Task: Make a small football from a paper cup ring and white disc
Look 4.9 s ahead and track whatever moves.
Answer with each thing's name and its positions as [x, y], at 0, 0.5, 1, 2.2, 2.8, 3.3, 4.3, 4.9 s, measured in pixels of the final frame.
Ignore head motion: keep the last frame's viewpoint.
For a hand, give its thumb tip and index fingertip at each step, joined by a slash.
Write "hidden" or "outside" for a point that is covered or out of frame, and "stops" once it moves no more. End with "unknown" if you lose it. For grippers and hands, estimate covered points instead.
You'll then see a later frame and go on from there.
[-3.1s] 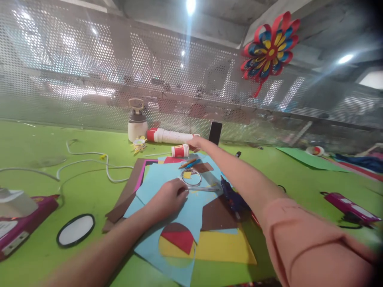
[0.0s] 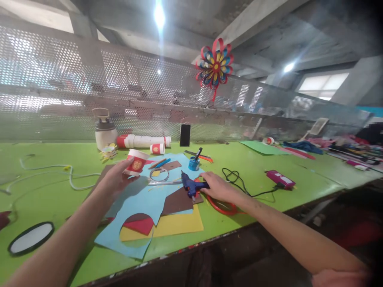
red and white paper cup: [136, 163] [138, 165] [140, 166] [145, 167] [150, 169] [149, 165] [146, 168] [147, 169]
blue hot glue gun: [193, 185] [201, 174] [205, 156] hidden hidden [198, 158] stops
small blue jar with brush: [194, 164] [194, 164] [194, 164] [186, 150] [175, 147] [172, 148] stops
large scissors with red and yellow handles: [219, 203] [219, 203] [219, 203] [219, 203] [219, 203] [219, 203] [224, 182] [210, 185]
left hand: [136, 159]/[138, 162] [141, 161]/[140, 165] [142, 161]/[142, 164] [146, 161]/[148, 163] [151, 164]/[150, 166] [155, 169]/[146, 160] [140, 158]/[149, 161] [142, 160]/[149, 165]
right hand: [200, 188]/[198, 180] [212, 179]/[205, 171] [207, 159]/[207, 155] [187, 149]/[189, 145] [175, 144]/[177, 141] [217, 186]/[213, 184] [222, 188]/[214, 178] [199, 190]/[197, 180]

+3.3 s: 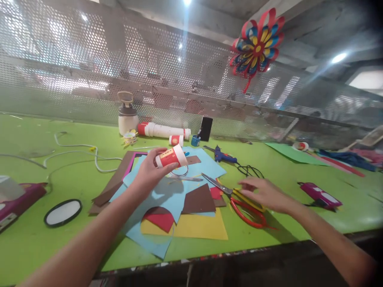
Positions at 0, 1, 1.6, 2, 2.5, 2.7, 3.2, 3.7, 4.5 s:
red and white paper cup: [171, 158] [168, 160] [168, 161] [168, 168] [170, 155] [171, 156] [174, 158] stops
large scissors with red and yellow handles: [238, 199] [249, 187] [237, 188] [223, 191] [218, 185] [219, 187] [221, 191] stops
left hand: [179, 163]/[168, 152] [164, 149]/[171, 154] [164, 151]/[170, 157] [167, 154]/[170, 165] [166, 153]/[169, 148] [168, 155]/[169, 149] [170, 155]/[170, 149] stops
right hand: [241, 191]/[236, 187] [247, 194]/[236, 180] [225, 194]/[220, 180] [213, 200]/[208, 188] [210, 188]/[204, 188] [211, 189]/[205, 189] [216, 194]/[206, 192] [213, 194]/[207, 194] [211, 196]/[203, 194]

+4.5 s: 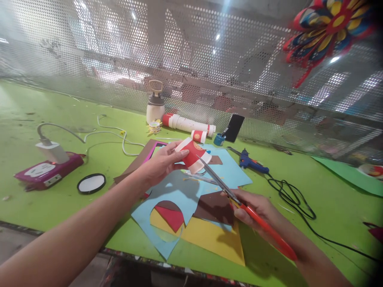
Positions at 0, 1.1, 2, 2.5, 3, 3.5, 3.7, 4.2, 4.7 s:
red and white paper cup: [193, 155] [195, 156] [196, 160] [194, 166] [187, 153] [188, 154] [188, 155] [190, 158] [192, 155]
large scissors with red and yellow handles: [241, 204] [238, 204] [239, 208] [241, 205] [243, 201] [242, 201] [238, 196] [238, 191] [236, 195]
left hand: [190, 150]/[194, 144] [190, 150]/[195, 144] [190, 155]/[194, 142] [189, 166]/[192, 147] [185, 151]/[185, 139] [192, 160]/[185, 146] [192, 162]/[185, 148] [195, 163]/[193, 151] [197, 164]/[193, 148]
right hand: [230, 208]/[221, 201] [228, 208]/[220, 205] [226, 213]/[219, 205] [239, 211]/[230, 210] [237, 210]/[229, 206] [240, 202]/[226, 188] [239, 199]/[228, 183] [243, 193]/[234, 178] [238, 199]/[227, 181]

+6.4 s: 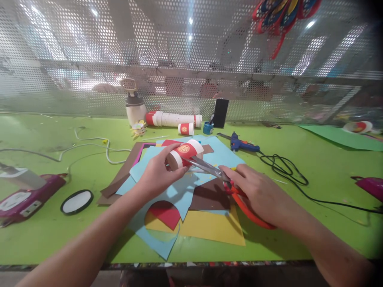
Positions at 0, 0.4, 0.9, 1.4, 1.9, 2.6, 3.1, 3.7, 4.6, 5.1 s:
left hand: [187, 168]/[181, 145] [186, 166]/[181, 144] [187, 166]/[181, 144] [188, 160]/[183, 145] [187, 158]/[181, 143] [188, 161]/[181, 141] [187, 160]/[181, 142] [183, 159]/[189, 148] [185, 159]/[184, 145] [181, 156]/[184, 145]
right hand: [234, 185]/[220, 169] [233, 185]/[218, 173] [230, 186]/[215, 171] [232, 186]/[216, 173] [229, 188]/[213, 176] [227, 190]/[211, 177] [224, 190]/[210, 185] [228, 191]/[212, 180] [228, 191]/[213, 181] [230, 189]/[214, 176]

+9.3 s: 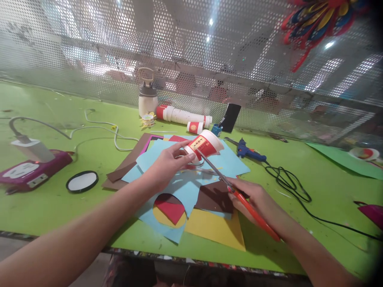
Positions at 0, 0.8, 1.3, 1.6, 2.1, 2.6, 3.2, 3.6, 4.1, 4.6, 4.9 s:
left hand: [198, 154]/[197, 142] [196, 151]/[193, 144] [198, 155]/[195, 151] [191, 151]/[192, 148] [193, 154]/[191, 150] [190, 151]/[192, 147] [196, 154]/[197, 150] [192, 151]/[196, 150] [196, 153]/[196, 149] [198, 155]/[194, 147] [198, 155]/[194, 147]
right hand: [232, 195]/[216, 182] [229, 197]/[216, 189] [229, 197]/[216, 191] [231, 197]/[218, 195] [231, 197]/[214, 186] stops

